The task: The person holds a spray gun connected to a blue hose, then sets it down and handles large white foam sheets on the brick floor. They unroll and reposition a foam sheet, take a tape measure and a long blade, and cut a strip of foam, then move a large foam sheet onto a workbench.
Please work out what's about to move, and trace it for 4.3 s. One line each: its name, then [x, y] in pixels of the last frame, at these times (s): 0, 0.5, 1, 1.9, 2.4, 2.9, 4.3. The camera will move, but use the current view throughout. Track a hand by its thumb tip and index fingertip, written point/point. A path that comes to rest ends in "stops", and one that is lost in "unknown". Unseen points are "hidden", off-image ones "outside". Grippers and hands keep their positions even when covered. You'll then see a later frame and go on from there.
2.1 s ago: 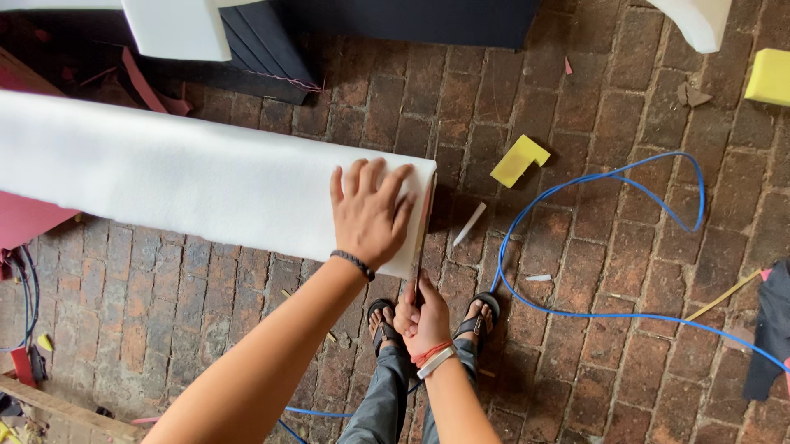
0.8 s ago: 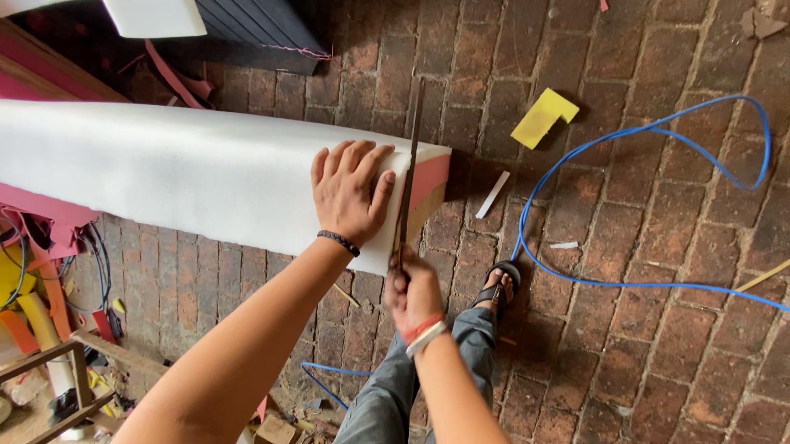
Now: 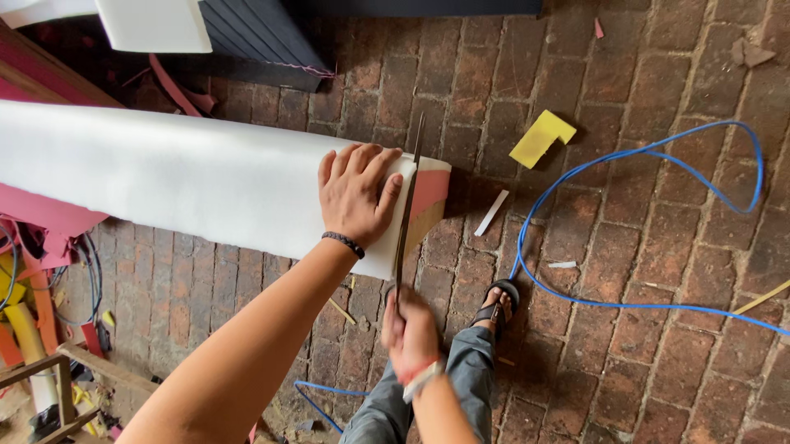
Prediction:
long flat metal blade: [407, 212] [413, 211] [425, 169] [475, 131] [533, 171] [502, 202] [520, 193]
left hand: [399, 175]/[395, 150] [403, 175]/[398, 150] [408, 176]/[404, 149] [407, 193]/[404, 165] [405, 216]/[402, 187] [415, 212]/[407, 197] [423, 181]/[414, 168]
right hand: [405, 282]/[399, 293] [408, 284]/[401, 291] [413, 272]/[410, 281] [440, 225]/[439, 229] [462, 228]/[462, 247] [482, 268]/[462, 286] [485, 252]/[480, 270]

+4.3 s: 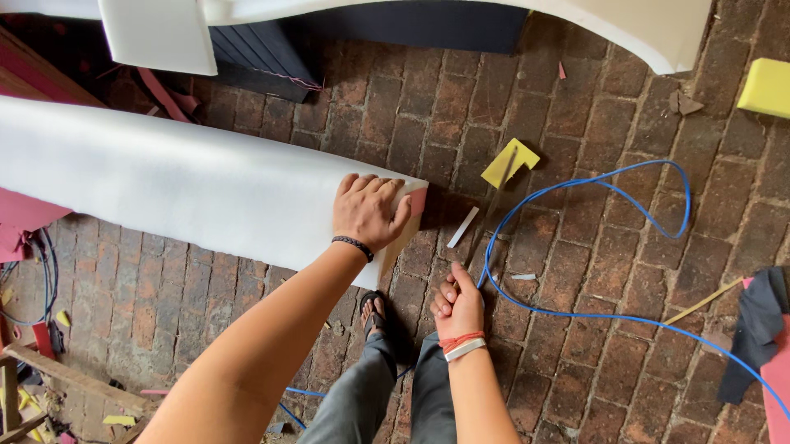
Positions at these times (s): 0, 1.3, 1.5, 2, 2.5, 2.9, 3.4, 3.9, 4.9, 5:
long flat metal blade: [490, 212] [437, 153] [434, 163] [464, 152] [535, 150] [314, 173] [389, 114] [263, 99] [260, 111] [261, 124]
left hand: [406, 198]/[397, 185] [387, 250]/[398, 217] [385, 252]/[397, 221] [393, 219]/[380, 224] [421, 212]/[407, 182] [390, 225]/[367, 187] [323, 172]/[291, 140] [320, 160]/[292, 130] [207, 141]/[168, 117] [191, 139]/[153, 117]
right hand: [457, 264]/[453, 280] [410, 195]/[397, 190] [415, 199]/[405, 192] [410, 205]/[393, 202] [443, 220]/[436, 205] [379, 222]/[385, 216] [419, 194]/[420, 198] [314, 155]/[326, 158] [300, 154]/[306, 147] [303, 159]/[308, 150]

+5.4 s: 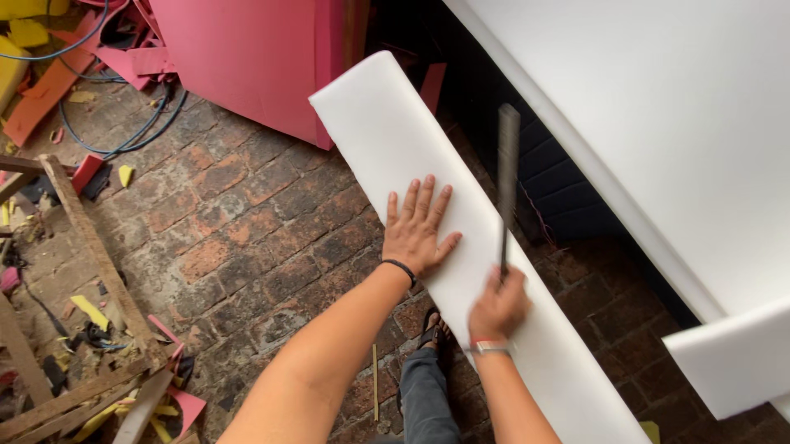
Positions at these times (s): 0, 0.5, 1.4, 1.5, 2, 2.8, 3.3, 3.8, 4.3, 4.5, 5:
long flat metal blade: [506, 191] [471, 109] [448, 150] [440, 149] [394, 136] [483, 170] [375, 319] [413, 390] [446, 350] outside outside
left hand: [456, 233]/[444, 186] [454, 286]/[461, 257] [415, 209]/[425, 149] [412, 211]/[422, 150] [379, 214]/[392, 153] [374, 190]/[399, 135] [378, 140]/[399, 133] [327, 258]/[305, 314] [379, 320]/[339, 348] [381, 359]/[364, 406] [523, 419]/[474, 441]
right hand: [497, 266]/[503, 265] [459, 175]/[457, 179] [441, 212]/[450, 210] [435, 211]/[445, 208] [402, 203]/[413, 195] [418, 200]/[410, 206] [294, 299]/[268, 294] [274, 305]/[330, 288] [266, 312]/[250, 313] [287, 374]/[263, 366] [414, 407]/[384, 411]

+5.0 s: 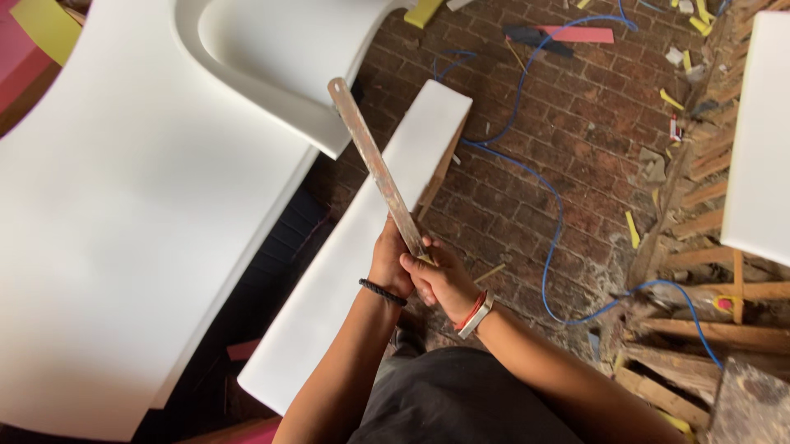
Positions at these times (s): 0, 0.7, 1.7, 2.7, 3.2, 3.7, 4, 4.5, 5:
long flat metal blade: [378, 170] [339, 120] [276, 151] [253, 155] [243, 174] [276, 148] [322, 170] [346, 158] [430, 198]
left hand: [392, 206]/[417, 221] [353, 159]/[383, 166] [296, 204]/[335, 197] [282, 223]/[300, 211] [269, 231]/[305, 230] [330, 251]/[329, 238] [327, 339]/[318, 337] [348, 355]/[311, 369] [353, 370]/[301, 384]
right hand: [405, 257]/[420, 270] [385, 197]/[394, 205] [347, 206]/[323, 212] [311, 213]/[289, 228] [317, 236]/[345, 247] [319, 208]/[306, 221] [345, 218]/[343, 226] [375, 205]/[375, 216] [451, 224]/[447, 225]

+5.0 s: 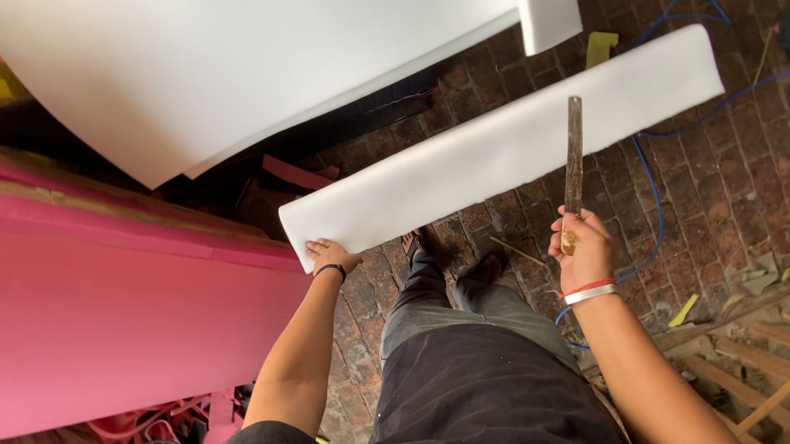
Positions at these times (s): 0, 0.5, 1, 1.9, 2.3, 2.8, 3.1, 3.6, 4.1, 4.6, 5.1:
long flat metal blade: [573, 170] [607, 192] [604, 227] [494, 185] [456, 187] [458, 185] [458, 181] [461, 189] [468, 187] [449, 196] [361, 227]
left hand: [365, 257]/[314, 235] [372, 249]/[357, 232] [406, 260]/[394, 248] [425, 249]/[408, 243] [501, 258]/[486, 256] [513, 246]/[500, 245] [511, 251]/[500, 250] [512, 248]/[502, 248] [508, 239]/[496, 236] [502, 234]/[492, 232] [482, 240]/[474, 237]
right hand: [570, 214]/[563, 210] [603, 252]/[596, 241] [597, 286]/[586, 277] [519, 176]/[502, 179] [471, 167]/[466, 171] [466, 171]/[462, 175] [473, 165]/[468, 168] [476, 164]/[468, 170] [488, 162]/[476, 169] [486, 176]/[469, 178] [393, 197]/[380, 201]

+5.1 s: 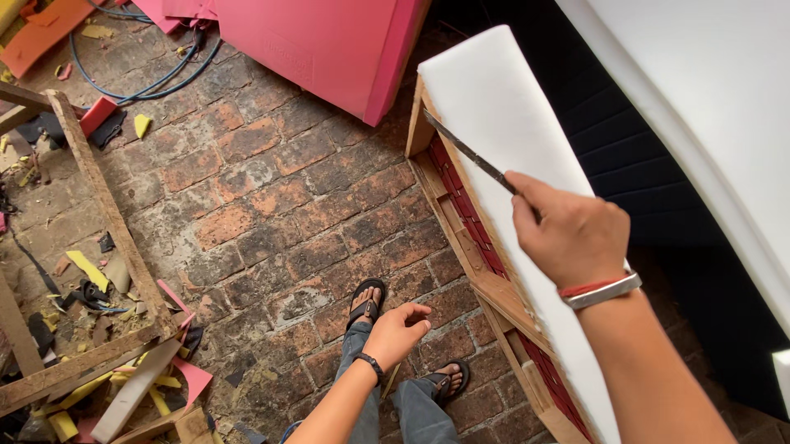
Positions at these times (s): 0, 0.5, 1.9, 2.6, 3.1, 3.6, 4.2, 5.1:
long flat metal blade: [474, 157] [455, 141] [487, 194] [520, 180] [513, 166] [510, 168] [491, 175] [491, 175]
left hand: [427, 323]/[426, 313] [401, 300]/[402, 291] [424, 303]/[425, 294] [419, 259]/[419, 257] [470, 171]/[446, 175] [386, 230]/[392, 233] [393, 264]/[388, 263] [440, 236]/[448, 212]
right hand: [521, 198]/[512, 180] [504, 169]/[493, 169] [524, 223]/[513, 217] [553, 251]/[558, 225] [540, 238]/[533, 245] [527, 231]/[519, 239] [505, 289]/[501, 281] [538, 331]/[535, 318]

